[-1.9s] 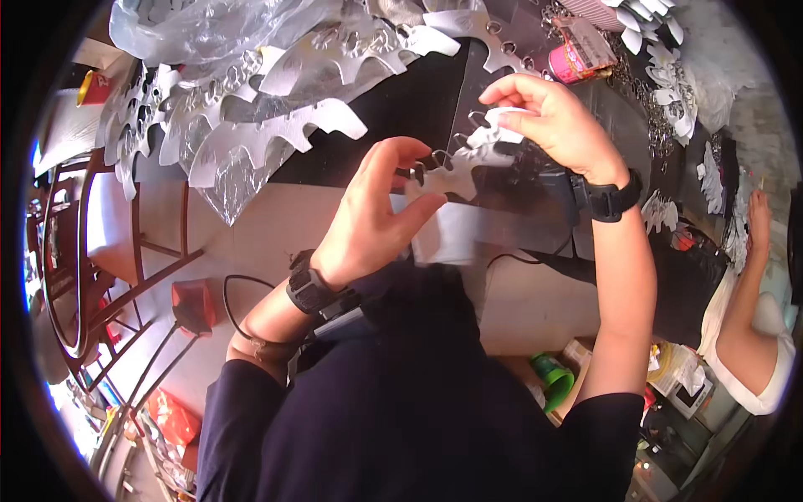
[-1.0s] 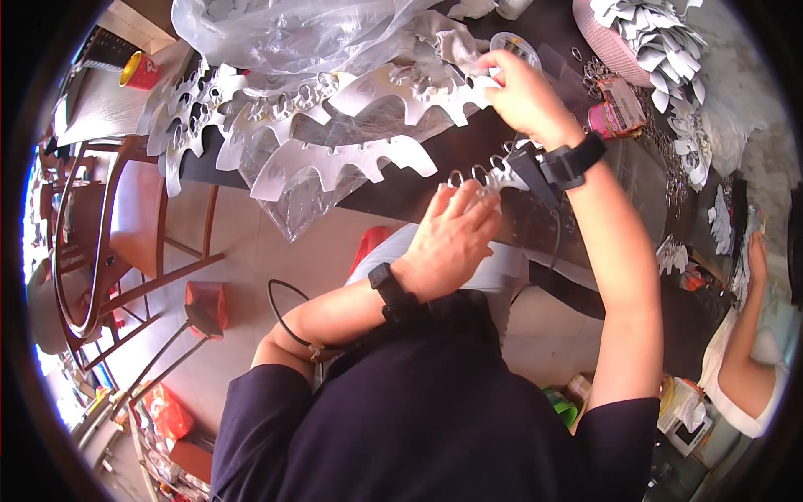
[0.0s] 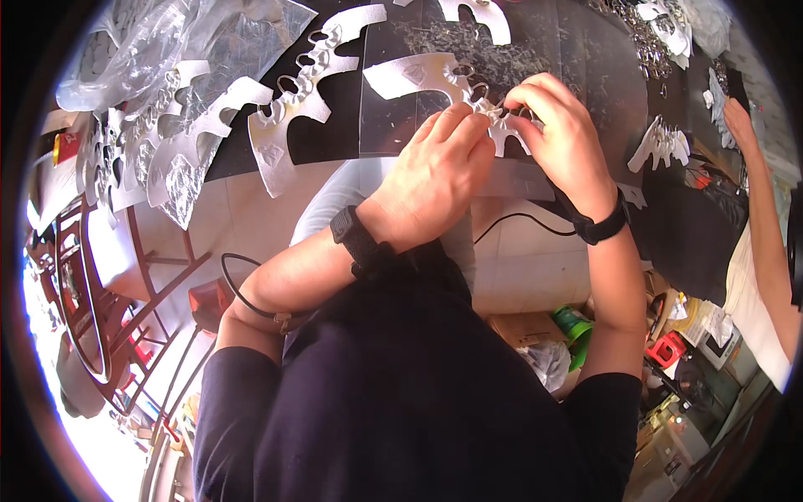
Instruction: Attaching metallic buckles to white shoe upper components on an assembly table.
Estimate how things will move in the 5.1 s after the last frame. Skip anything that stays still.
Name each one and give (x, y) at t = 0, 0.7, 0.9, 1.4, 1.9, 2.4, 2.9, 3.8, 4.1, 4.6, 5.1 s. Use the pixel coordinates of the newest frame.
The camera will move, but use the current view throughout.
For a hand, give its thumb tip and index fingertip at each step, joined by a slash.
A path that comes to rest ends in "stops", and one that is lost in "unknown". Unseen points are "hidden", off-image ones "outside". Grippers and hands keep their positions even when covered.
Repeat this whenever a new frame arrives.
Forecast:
white shoe upper with metal rings: (474, 107) (468, 100) (471, 99) (498, 120) (500, 122) (492, 125) (485, 122) (485, 102) (488, 142) (481, 117) (499, 114)
left hand: (470, 174)/(487, 147) (470, 178)/(481, 153) (477, 168)/(487, 145) (489, 119)/(494, 106) (487, 110)/(486, 104) (478, 113)/(482, 108) (470, 117)/(471, 106) (473, 106)/(479, 75) (474, 94)/(461, 59) (474, 75)/(458, 35) (474, 83)/(464, 41)
right hand: (519, 119)/(517, 103) (507, 114)/(510, 105) (503, 110)/(508, 102) (527, 116)/(524, 100) (515, 134)/(516, 123) (511, 148)/(506, 125) (506, 149)/(503, 128) (506, 146)/(496, 123) (502, 141)/(491, 120) (499, 144)/(481, 128) (510, 122)/(505, 96)

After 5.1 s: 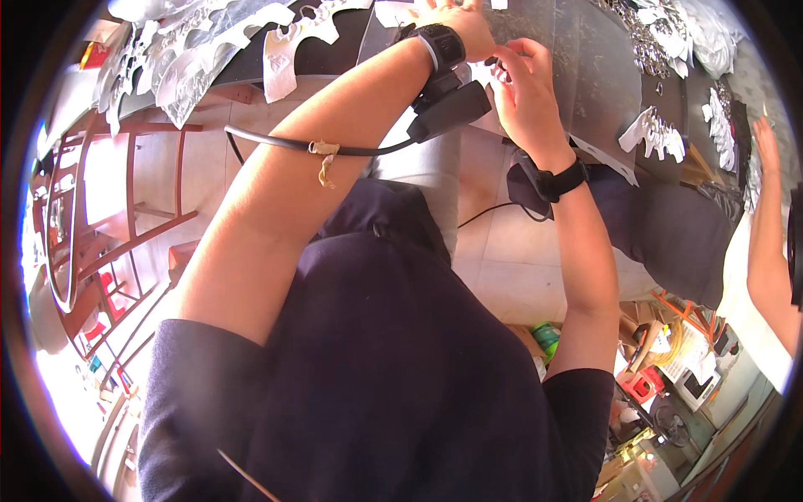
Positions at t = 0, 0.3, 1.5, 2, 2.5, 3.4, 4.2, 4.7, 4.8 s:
white shoe upper with metal rings: (492, 65) (490, 72) (491, 78) (488, 80) (487, 69) outside (428, 9) (424, 15) (421, 17)
left hand: (474, 46)/(470, 12) (472, 44)/(475, 10) (470, 54)/(478, 22) (474, 57)/(480, 22) (474, 56)/(475, 10) (449, 17)/outside (442, 19)/(441, 26) (453, 31)/(433, 55) (450, 37)/(427, 55)
right hand: (502, 76)/(498, 47) (512, 70)/(522, 27) (505, 70)/(511, 56) (490, 62)/(495, 38) (486, 62)/(489, 49) (521, 27)/(516, 6) (462, 24)/outside (462, 29)/(473, 1) (465, 29)/(475, 2)

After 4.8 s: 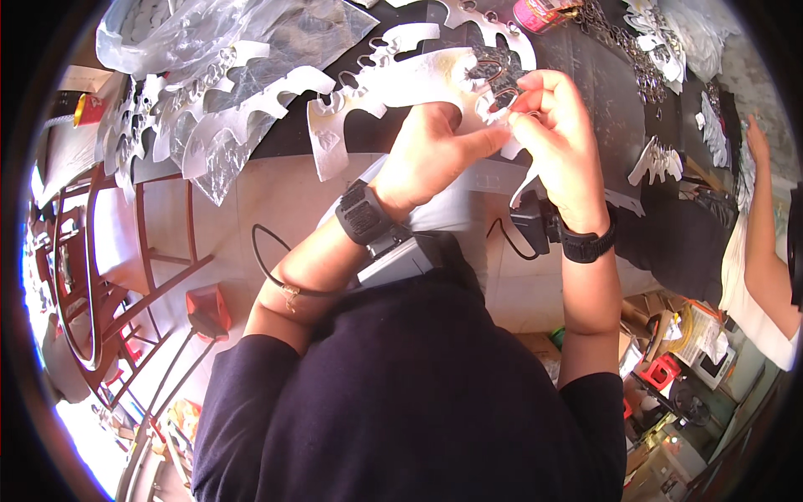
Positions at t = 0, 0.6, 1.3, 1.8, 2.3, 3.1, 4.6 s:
white shoe upper with metal rings: (477, 100) (484, 107) (480, 109) (481, 107) (471, 117) (464, 118) (482, 127)
left hand: (510, 131)/(484, 142) (472, 95)/(478, 99) (462, 102)/(477, 98) (469, 104)/(480, 101) (499, 133)/(483, 125) (486, 137)/(473, 113) (486, 144)/(483, 110)
right hand: (517, 114)/(524, 83) (520, 122)/(515, 79) (515, 123)/(515, 77) (521, 121)/(512, 80) (505, 125)/(505, 75) (502, 125)/(489, 84) (529, 145)/(515, 104)

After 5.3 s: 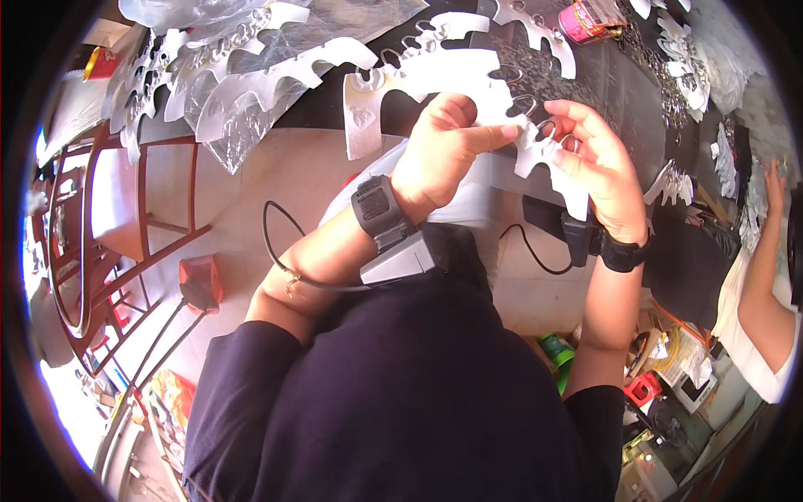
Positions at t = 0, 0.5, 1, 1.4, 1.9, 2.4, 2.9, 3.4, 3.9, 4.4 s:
white shoe upper with metal rings: (508, 115) (521, 111) (507, 102) (512, 113) (495, 101) (502, 112) (500, 97) (492, 100) (491, 95) (486, 97)
left hand: (519, 129)/(494, 127) (520, 139)/(518, 104) (526, 140)/(511, 106) (519, 137)/(534, 101) (506, 133)/(493, 96) (505, 138)/(513, 108) (499, 138)/(490, 97) (498, 140)/(498, 98) (496, 142)/(489, 104) (497, 141)/(489, 104)
right hand: (556, 149)/(549, 108) (558, 140)/(545, 105) (533, 139)/(527, 108) (533, 156)/(529, 107) (529, 153)/(532, 93) (517, 161)/(514, 110) (518, 135)/(522, 96) (519, 138)/(510, 101) (520, 131)/(519, 97) (521, 133)/(510, 101)

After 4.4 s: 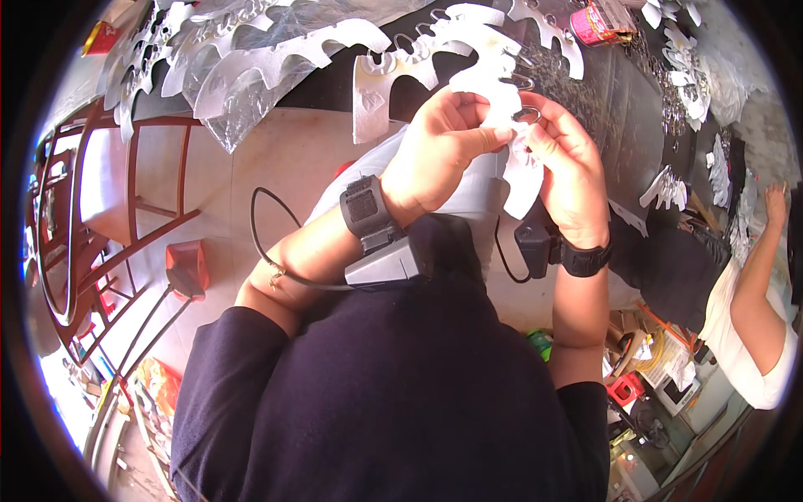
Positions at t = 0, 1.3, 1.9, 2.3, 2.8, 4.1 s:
white shoe upper with metal rings: (499, 90) (493, 89) (504, 100) (498, 90) (497, 91) (486, 57)
left hand: (508, 134)/(501, 97) (516, 147)/(506, 105) (520, 150)/(532, 120) (511, 148)/(510, 112) (511, 191)/(514, 147) (205, 98)/(344, 29)
right hand: (532, 128)/(522, 96) (521, 154)/(525, 115) (539, 173)/(528, 121) (532, 154)/(535, 108) (551, 164)/(555, 124) (428, 63)/(448, 51)

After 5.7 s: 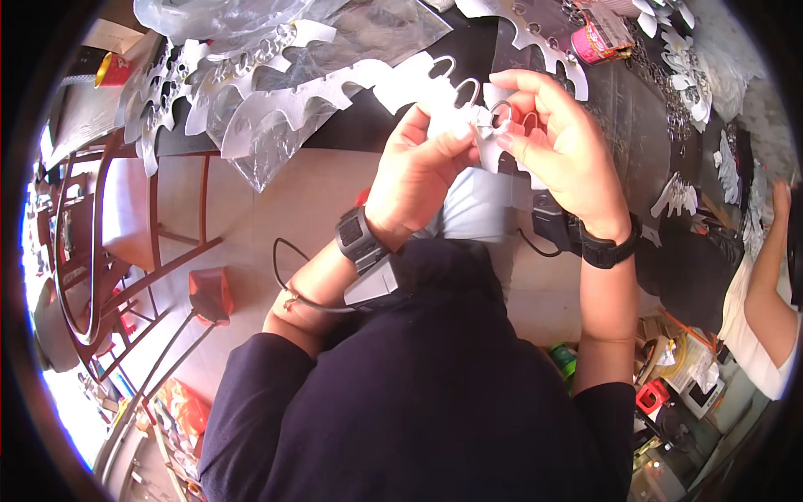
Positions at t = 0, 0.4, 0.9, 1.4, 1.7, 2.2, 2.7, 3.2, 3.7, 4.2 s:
left hand: (465, 126)/(463, 101) (465, 130)/(472, 101) (476, 131)/(462, 98) (478, 134)/(463, 103) (487, 139)/(465, 105) (483, 134)/(461, 103) (485, 135)/(464, 103) (487, 132)/(461, 96) (487, 130)/(455, 95) (486, 140)/(458, 109)
right hand: (501, 137)/(494, 86) (508, 150)/(494, 97) (499, 142)/(497, 94) (509, 134)/(516, 81) (511, 133)/(517, 82) (508, 141)/(511, 93) (512, 142)/(516, 97) (513, 126)/(523, 63) (505, 128)/(523, 86) (516, 136)/(520, 96)

